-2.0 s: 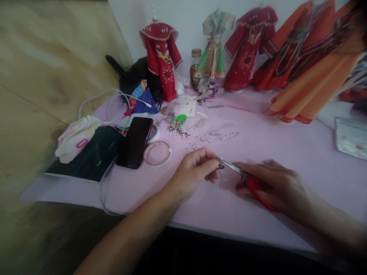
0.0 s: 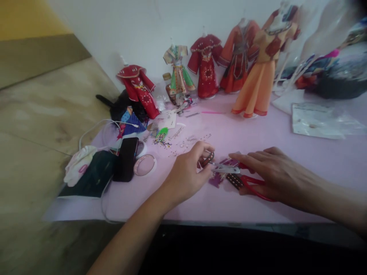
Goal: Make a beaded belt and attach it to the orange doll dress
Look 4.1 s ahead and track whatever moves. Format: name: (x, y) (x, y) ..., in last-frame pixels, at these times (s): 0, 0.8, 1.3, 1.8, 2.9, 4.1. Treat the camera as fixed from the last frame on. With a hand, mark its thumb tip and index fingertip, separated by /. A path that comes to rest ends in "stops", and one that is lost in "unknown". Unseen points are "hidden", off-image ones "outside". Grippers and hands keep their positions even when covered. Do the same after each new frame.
red-handled scissors: (241, 173) (241, 174) (239, 172) (237, 170) (254, 159) (254, 167)
small brown beaded strip: (208, 159) (204, 157) (206, 157) (207, 153) (200, 151) (210, 149)
left hand: (210, 167)/(214, 154) (209, 164)/(211, 153) (213, 160)/(212, 152) (212, 161)/(211, 151) (207, 157)/(204, 150) (220, 153)/(215, 148)
right hand: (238, 182)/(230, 160) (239, 181)/(231, 160) (240, 170)/(233, 155) (241, 167)/(234, 154) (255, 164)/(249, 147) (253, 174)/(242, 155)

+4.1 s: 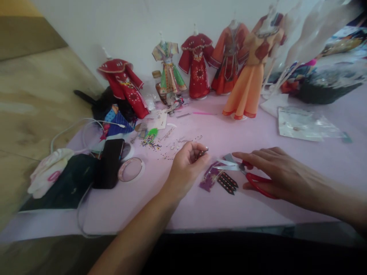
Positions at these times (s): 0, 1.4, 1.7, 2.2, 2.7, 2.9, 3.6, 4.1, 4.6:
red-handled scissors: (245, 170) (246, 162) (256, 163) stops
small brown beaded strip: (201, 153) (214, 142) (219, 139) (228, 135) (235, 135) (235, 134) (242, 133) stops
left hand: (211, 157)/(206, 151) (223, 146)/(218, 140) (228, 143)/(223, 138) (240, 137)/(233, 133) (244, 138)/(240, 132) (246, 137)/(240, 132) (254, 137)/(246, 132) stops
right hand: (244, 178)/(233, 158) (251, 171)/(237, 156) (251, 153)/(237, 141) (243, 145)/(243, 149) (248, 145)/(253, 148) (249, 145)/(249, 148) (254, 144)/(255, 149) (253, 145)/(256, 149) (252, 146)/(250, 148)

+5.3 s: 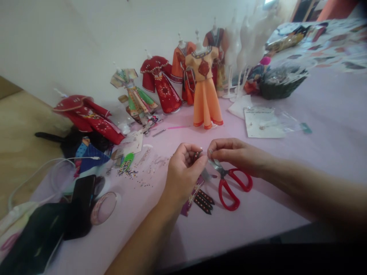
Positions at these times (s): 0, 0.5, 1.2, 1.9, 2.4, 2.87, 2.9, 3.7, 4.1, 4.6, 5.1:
small brown beaded strip: (197, 155) (199, 158) (204, 160) (201, 158) (203, 158) (205, 161) (205, 161) (199, 154) (174, 155) (155, 176) (152, 188)
left hand: (207, 156)/(200, 152) (212, 156)/(202, 155) (217, 160)/(208, 158) (213, 156)/(203, 155) (214, 157)/(205, 156) (218, 160)/(209, 158) (218, 160)/(208, 158) (206, 155)/(202, 150) (180, 156)/(176, 151) (160, 178)/(156, 174) (158, 187)/(156, 184)
right hand: (209, 156)/(211, 160) (212, 159)/(216, 162) (210, 153)/(214, 157) (215, 156)/(214, 158) (213, 157)/(216, 159) (214, 140)/(216, 143) (215, 138)/(218, 142) (221, 141)/(217, 141) (221, 149)/(223, 154) (188, 193)/(193, 195) (185, 197)/(190, 199)

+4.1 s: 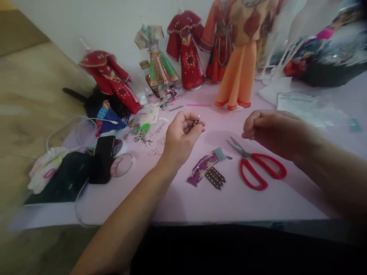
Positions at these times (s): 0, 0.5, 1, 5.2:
small brown beaded strip: (195, 124) (170, 144) (168, 152) (171, 150)
left hand: (201, 126)/(197, 120) (175, 146)/(172, 141) (174, 152)/(173, 149) (163, 137)/(176, 145)
right hand: (250, 123)/(251, 129) (202, 164)/(206, 167) (196, 169)/(201, 172) (222, 96)/(232, 104)

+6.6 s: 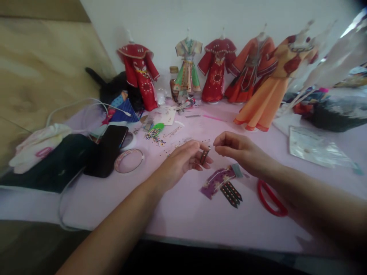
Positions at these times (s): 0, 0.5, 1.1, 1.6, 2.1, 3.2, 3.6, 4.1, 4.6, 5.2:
small brown beaded strip: (204, 157) (208, 160) (207, 164) (207, 162) (203, 163) (215, 149) (209, 149) (206, 152) (201, 157) (208, 162)
left hand: (201, 142)/(208, 151) (208, 149)/(213, 157) (210, 153)/(215, 161) (209, 151)/(214, 160) (206, 169)/(208, 162) (215, 172)/(213, 173) (205, 155)/(206, 153) (205, 154)/(201, 155) (202, 158)/(197, 159) (207, 164)/(209, 164)
right hand: (214, 150)/(216, 149) (213, 155)/(216, 156) (212, 159)/(215, 159) (213, 159)/(216, 160) (214, 158)/(218, 161) (218, 153)/(222, 154) (216, 158)/(219, 159) (212, 162)/(216, 164) stops

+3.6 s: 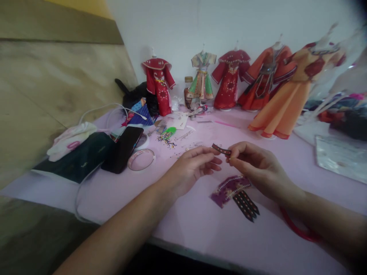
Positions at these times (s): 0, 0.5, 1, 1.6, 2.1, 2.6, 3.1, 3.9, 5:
small brown beaded strip: (222, 150) (218, 153) (213, 157) (220, 165) (221, 170) (222, 173) (223, 175) (223, 177) (223, 178)
left hand: (217, 156)/(218, 154) (218, 155)/(213, 156) (214, 159)/(209, 159) (218, 167)/(221, 166) (220, 171)/(222, 172) (220, 174)/(221, 175) (222, 177)/(221, 177) (222, 178)/(221, 179) (220, 177)/(220, 180)
right hand: (229, 160)/(232, 161) (224, 164)/(229, 166) (225, 164)/(229, 168) (225, 167)/(230, 168) (227, 167)/(231, 169) (223, 174)/(227, 172) (224, 175)/(227, 172) (225, 175)/(226, 174) (224, 176)/(224, 177)

